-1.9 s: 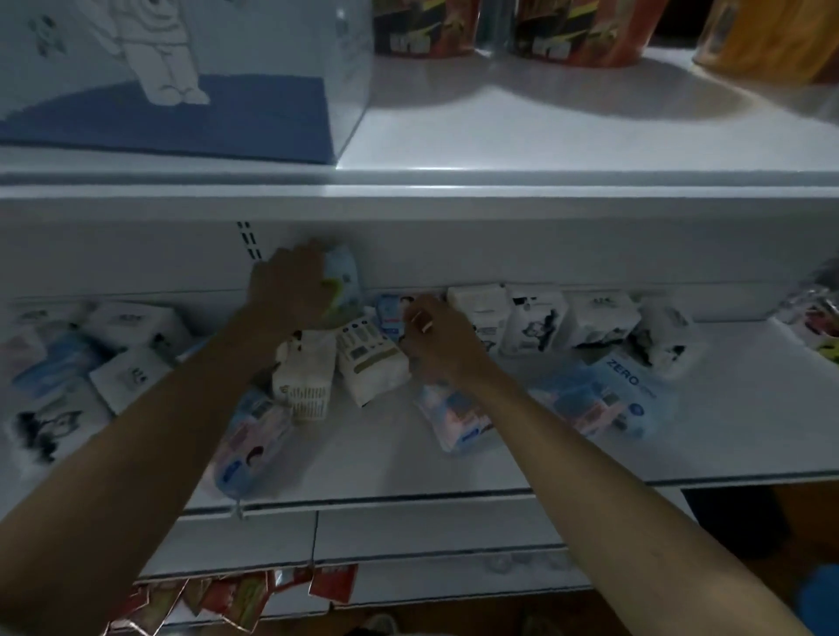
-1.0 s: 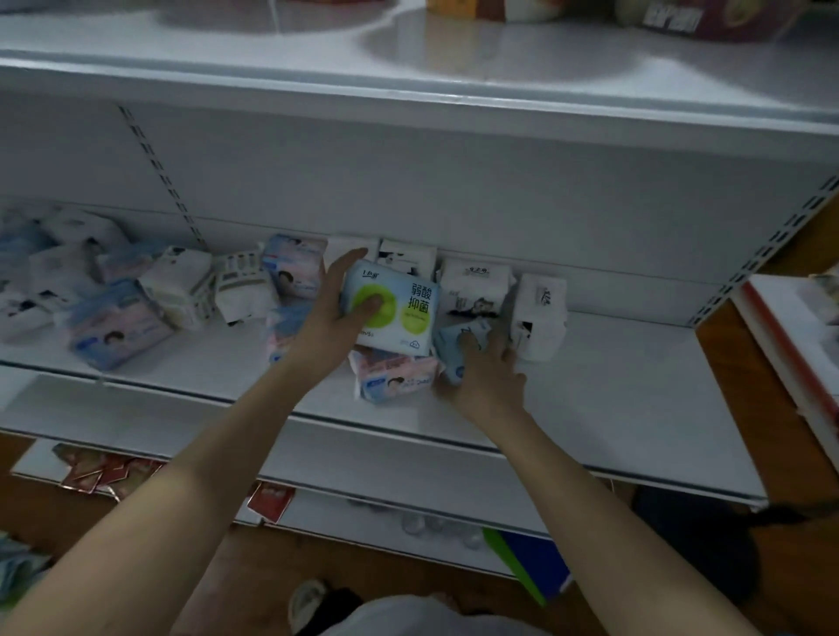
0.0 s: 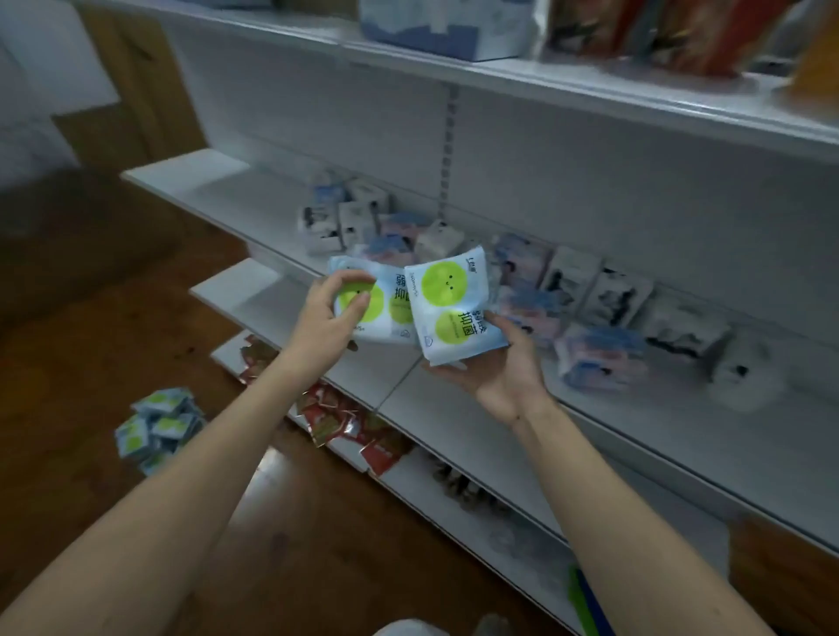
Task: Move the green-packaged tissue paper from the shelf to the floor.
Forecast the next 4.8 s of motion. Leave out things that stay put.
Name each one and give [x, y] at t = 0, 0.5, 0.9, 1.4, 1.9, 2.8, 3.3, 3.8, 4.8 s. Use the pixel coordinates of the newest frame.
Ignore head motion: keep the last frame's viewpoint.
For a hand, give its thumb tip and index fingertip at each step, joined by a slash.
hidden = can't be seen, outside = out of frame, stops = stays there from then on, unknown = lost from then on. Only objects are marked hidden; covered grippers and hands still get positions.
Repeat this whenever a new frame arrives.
light-blue tissue pack with green circles: [374, 302] [77, 410] outside [10, 466] [115, 481] [162, 478] stops
light-blue tissue pack with green circles: [454, 306] [152, 389] [147, 357] [124, 383] [170, 436] [196, 451] [204, 451] stops
left hand: [371, 293]/[375, 281] [91, 408]/[54, 390] outside outside [86, 464]/[72, 463] [137, 453]/[114, 461] [56, 336]/[57, 343] [57, 239]/[67, 242] [303, 254]/[306, 256]
right hand: [479, 316]/[449, 313] [132, 387]/[154, 384] [126, 351]/[137, 341] [96, 367]/[100, 357] [144, 422]/[151, 415] [177, 425]/[182, 421] [78, 333]/[88, 335] [76, 261]/[79, 268] [329, 270]/[334, 280]

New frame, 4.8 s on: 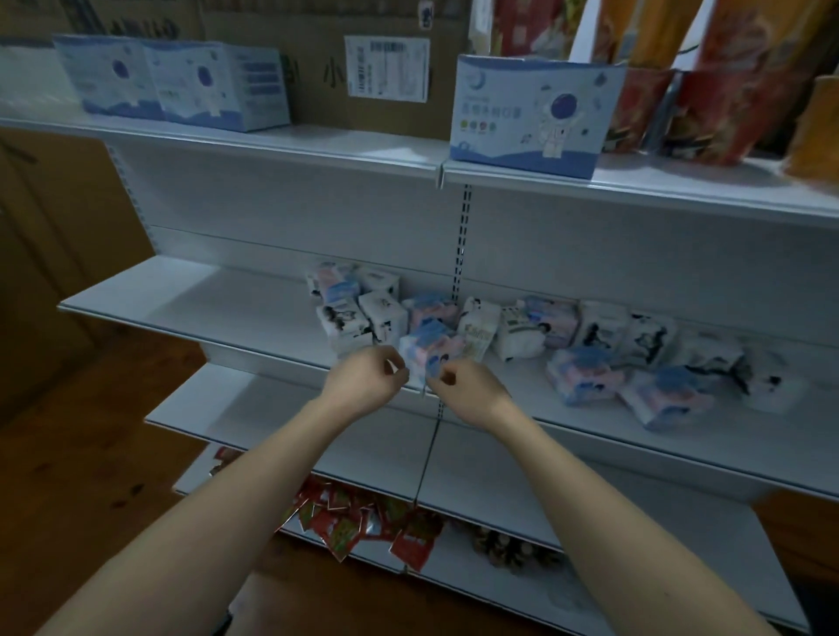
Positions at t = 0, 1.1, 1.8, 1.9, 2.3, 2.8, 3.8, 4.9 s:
white tissue pack with black cat drawing: [343, 325] [349, 331] [299, 338] [283, 351] [186, 507] outside outside outside
white tissue pack with black cat drawing: [383, 315] [367, 297] [361, 298] [350, 310] [263, 446] outside outside outside
left hand: [405, 369]/[402, 369] [340, 341]/[360, 309] [329, 360]/[288, 327] [324, 368]/[269, 342] [223, 524]/[143, 487] outside outside [58, 610]/[55, 608]
right hand: [435, 379]/[456, 391] [358, 318]/[385, 297] [356, 312]/[365, 284] [348, 324]/[351, 292] [256, 455]/[245, 415] outside outside [96, 562]/[121, 573]

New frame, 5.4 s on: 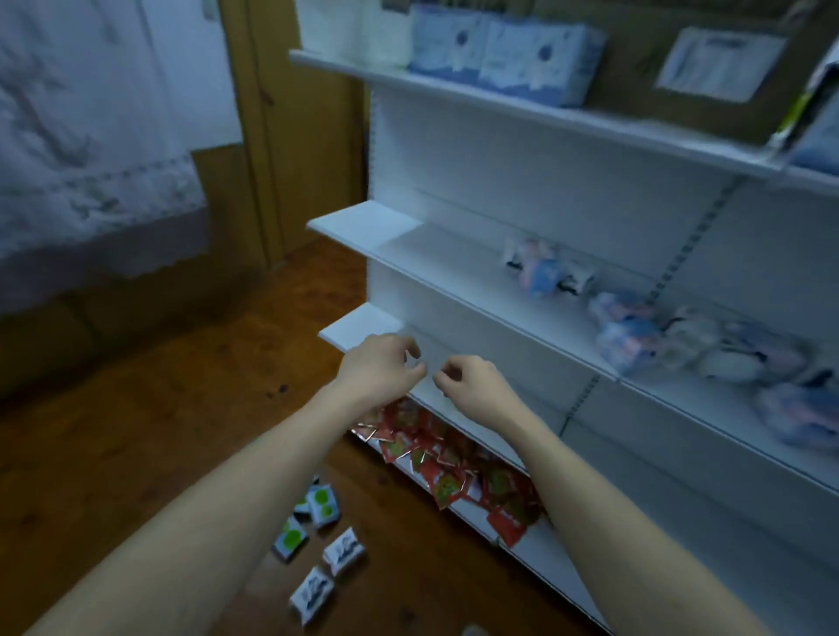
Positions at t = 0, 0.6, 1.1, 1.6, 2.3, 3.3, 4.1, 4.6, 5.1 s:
white tissue pack with black cat drawing: [687, 336] [687, 336] [687, 336] [687, 336] [688, 338] [716, 287] [474, 407] [356, 536] [332, 575]
white tissue pack with black cat drawing: [734, 357] [734, 357] [734, 357] [734, 357] [723, 345] [769, 316] [530, 401] [413, 496] [385, 533]
left hand: [426, 358]/[418, 352] [645, 340]/[630, 336] [690, 357]/[677, 355] [654, 323]/[653, 311] [692, 347]/[696, 305] [736, 307]/[707, 263] [493, 438]/[449, 383] [382, 549]/[329, 529] [353, 555]/[318, 583]
right hand: [439, 375]/[447, 393] [659, 361]/[659, 373] [736, 379]/[762, 394] [690, 319]/[719, 313] [713, 344]/[745, 335] [781, 315]/[757, 318] [534, 415]/[518, 402] [412, 506]/[417, 488] [381, 537]/[387, 525]

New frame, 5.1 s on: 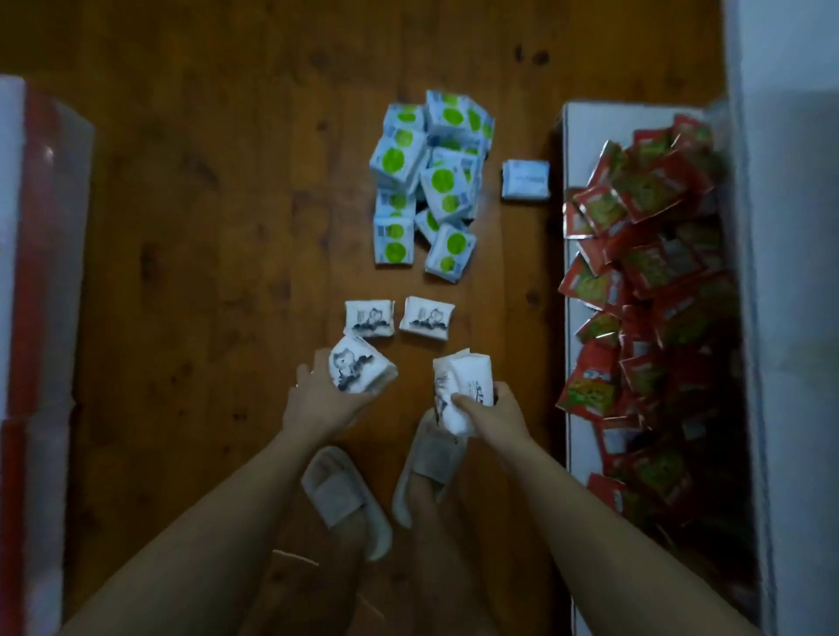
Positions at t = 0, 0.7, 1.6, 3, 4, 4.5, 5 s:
white tissue pack with black cat drawing: [359, 366] [399, 351] [398, 360] stops
white tissue pack with black cat drawing: [463, 391] [440, 350] stops
left hand: [391, 388]/[339, 354] [400, 372]/[379, 347] [632, 449]/[545, 380] unknown
right hand: [451, 396]/[475, 388] [438, 363]/[458, 354] [698, 476]/[689, 520] unknown

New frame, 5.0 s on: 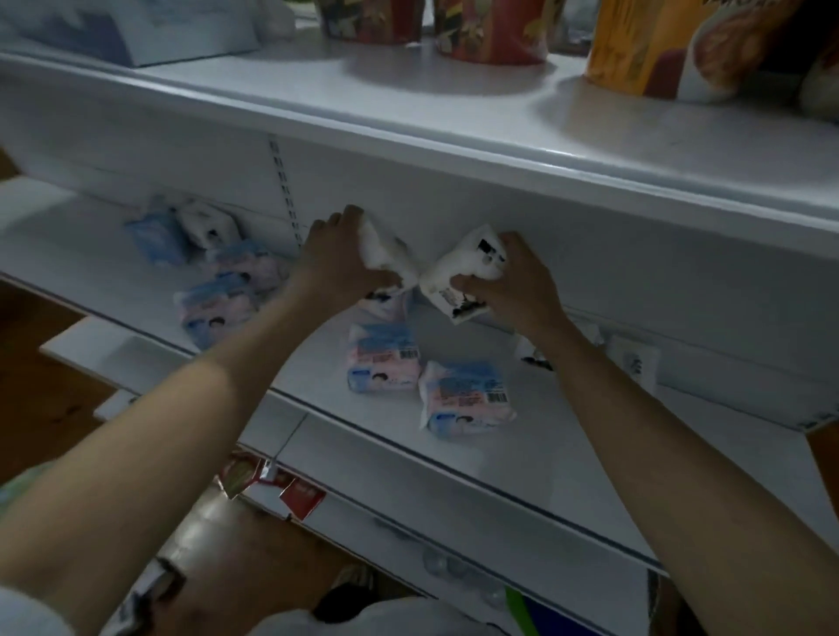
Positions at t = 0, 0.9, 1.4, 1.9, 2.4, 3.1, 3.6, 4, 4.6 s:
white tissue pack with black cat drawing: [385, 260] outside outside outside [79, 594] stops
white tissue pack with black cat drawing: [464, 273] outside outside [77, 532] [154, 544] stops
left hand: [398, 281]/[359, 221] outside outside outside [82, 596]/[68, 623] outside outside outside [9, 374]/[26, 374]
right hand: [453, 279]/[480, 258] outside outside [69, 535]/[93, 515] [147, 541]/[151, 531] [39, 532]/[48, 534] outside outside [51, 409]/[60, 434]

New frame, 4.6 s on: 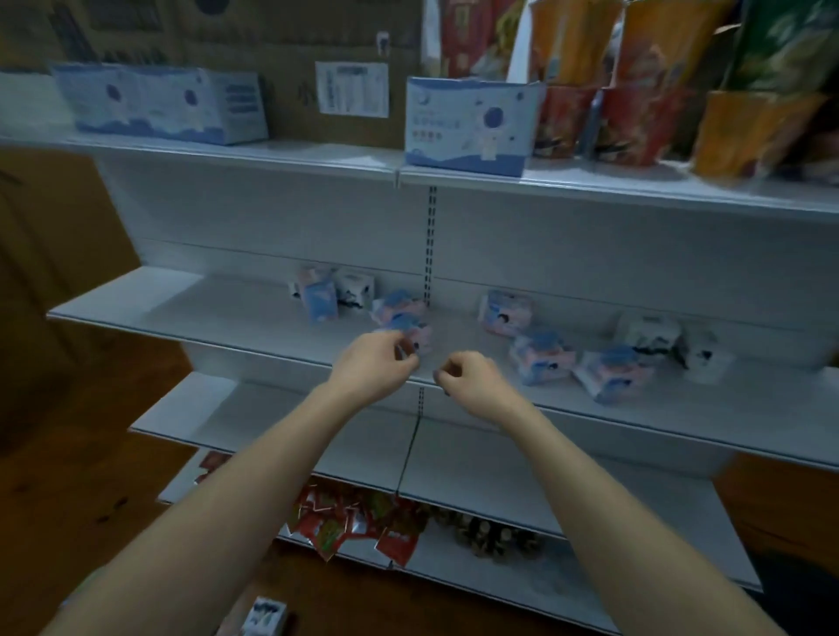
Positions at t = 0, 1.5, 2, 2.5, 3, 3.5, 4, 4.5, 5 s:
white tissue pack with black cat drawing: [303, 285] [311, 267] [309, 266] [277, 251] [226, 324] outside outside outside outside
white tissue pack with black cat drawing: [354, 288] [348, 282] [350, 283] [362, 257] [302, 313] [124, 526] [200, 609] [253, 603] [255, 606]
left hand: [416, 354]/[410, 358] [301, 295]/[307, 272] [302, 288]/[300, 268] [286, 273]/[256, 247] [249, 349]/[195, 318] [35, 615]/outside outside [249, 634]/outside [249, 633]/outside
right hand: [439, 375]/[447, 391] [349, 290]/[362, 271] [351, 295]/[366, 275] [360, 269]/[375, 249] [310, 326]/[311, 302] [131, 535]/[142, 501] [195, 611]/[218, 592] [254, 601]/[264, 592] [254, 596]/[266, 578]

